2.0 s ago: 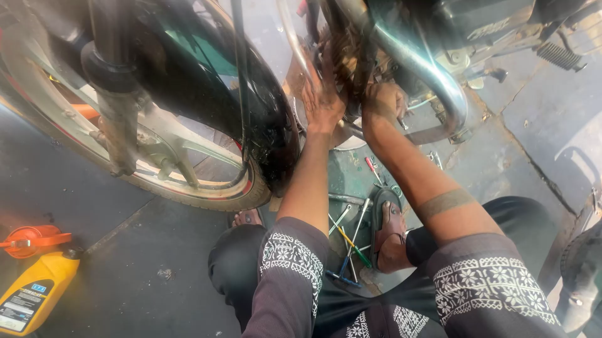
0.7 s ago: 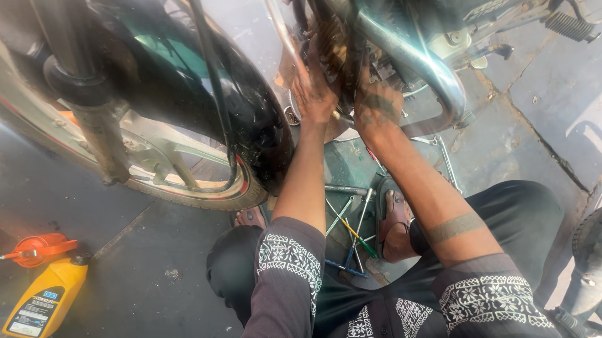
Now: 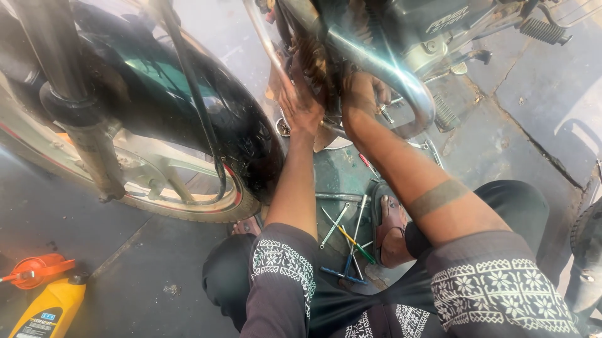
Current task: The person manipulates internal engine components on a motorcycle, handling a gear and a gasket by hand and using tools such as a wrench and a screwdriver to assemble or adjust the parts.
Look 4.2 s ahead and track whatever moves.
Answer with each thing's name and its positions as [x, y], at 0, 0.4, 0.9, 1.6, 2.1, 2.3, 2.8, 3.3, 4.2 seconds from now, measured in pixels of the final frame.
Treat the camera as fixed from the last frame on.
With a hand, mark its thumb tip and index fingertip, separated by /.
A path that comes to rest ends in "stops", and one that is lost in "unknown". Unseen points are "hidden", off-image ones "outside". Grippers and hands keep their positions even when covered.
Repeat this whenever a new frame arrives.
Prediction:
red-handled screwdriver: [367, 163] [367, 163] [367, 163] [367, 163] [383, 139] [392, 126] [422, 81] hidden hidden
left hand: [312, 92]/[293, 52] [315, 89]/[291, 54] [309, 89]/[287, 54] [313, 75]/[285, 57] [308, 78]/[283, 62] [313, 78]/[290, 60] [305, 82]/[286, 59] [317, 85]/[285, 63] [309, 102]/[286, 66]
right hand: [366, 92]/[361, 60] [349, 78]/[351, 67] [341, 154]/[339, 148] [354, 186]/[356, 178] [347, 175]/[352, 158] [346, 174]/[349, 161] [406, 84]/[407, 77] [394, 86]/[396, 79] [390, 77]/[397, 72]

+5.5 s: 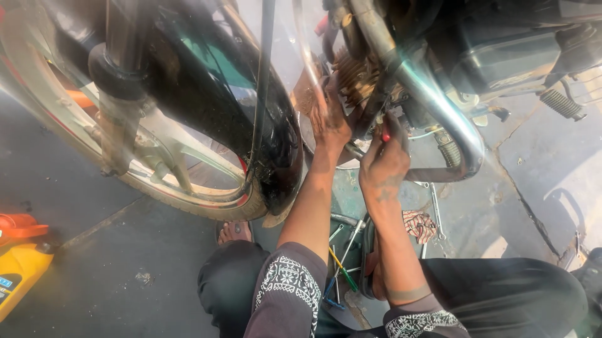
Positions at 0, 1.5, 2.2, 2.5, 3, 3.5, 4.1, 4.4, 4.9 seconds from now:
red-handled screwdriver: [385, 131] [379, 137] [381, 150] hidden hidden hidden hidden hidden hidden
left hand: [349, 103]/[332, 70] [359, 95]/[333, 66] [368, 95]/[332, 62] [364, 96]/[333, 62] [355, 98]/[337, 61] [376, 108]/[337, 71] [367, 105]/[341, 74] [367, 107]/[339, 74] [361, 103]/[339, 72]
right hand: [381, 133]/[390, 114] [375, 142]/[384, 125] [378, 146]/[378, 138] [380, 131]/[376, 115] [381, 115]/[380, 106] [374, 59]/[376, 53] [371, 95]/[377, 80] [366, 107]/[373, 89] [362, 185]/[366, 163]

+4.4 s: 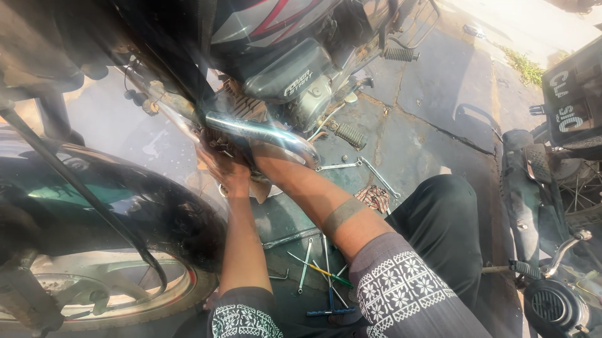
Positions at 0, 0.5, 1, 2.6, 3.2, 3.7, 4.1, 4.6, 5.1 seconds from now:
red-handled screwdriver: hidden hidden hidden hidden [332, 228] [319, 211] [303, 190] [272, 149] [213, 149]
dark round metal gear: hidden hidden hidden [241, 129] [312, 169] hidden hidden hidden hidden
left hand: [241, 138]/[201, 130] [237, 137]/[200, 128] [211, 141]/[185, 129] [208, 164]/[193, 155] [197, 177]/[185, 171] [197, 177]/[188, 171] [195, 169]/[187, 163] [223, 152]/[218, 146] [232, 143]/[229, 136]
right hand: [250, 136]/[247, 120] [274, 196]/[263, 179] [296, 233]/[295, 230] [242, 145]/[229, 139] [306, 169]/[300, 169] [314, 245]/[315, 247] [312, 227]/[306, 225] [291, 138]/[295, 129] [250, 129]/[248, 124]

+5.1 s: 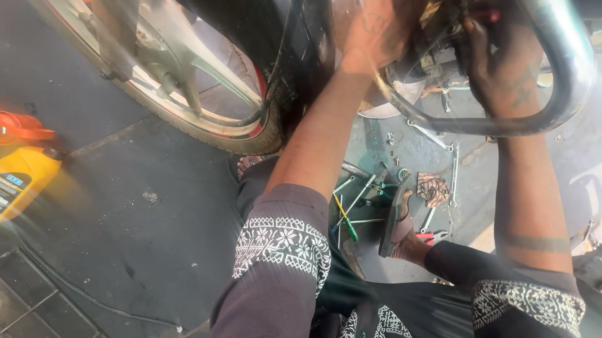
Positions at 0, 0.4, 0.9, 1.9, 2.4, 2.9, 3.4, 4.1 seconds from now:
red-handled screwdriver: [487, 16] [463, 24] [457, 34] [412, 141] [326, 210] stops
left hand: [397, 30]/[400, 19] [395, 31]/[400, 22] [394, 31]/[399, 18] [402, 20]/outside [388, 30]/outside [384, 42]/[400, 6] [381, 50]/[388, 6] outside
right hand: [474, 30]/[476, 21] [462, 35]/[463, 21] [454, 44]/[462, 33] [414, 150]/[411, 142] [449, 72]/[450, 36] [445, 64]/[460, 34] [430, 99]/[451, 81] [357, 146]/[354, 147]

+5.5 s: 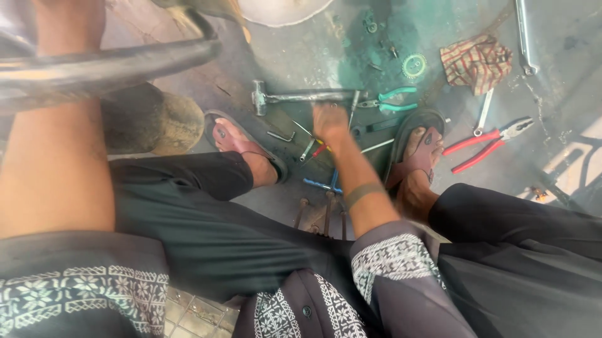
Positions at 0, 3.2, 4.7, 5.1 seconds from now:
left hand: [83, 12]/[76, 9] outside outside outside

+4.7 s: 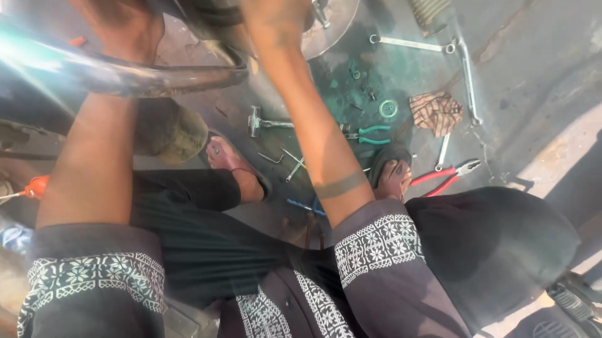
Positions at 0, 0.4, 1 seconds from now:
left hand: [129, 1]/outside [132, 2]/outside [113, 1]/outside

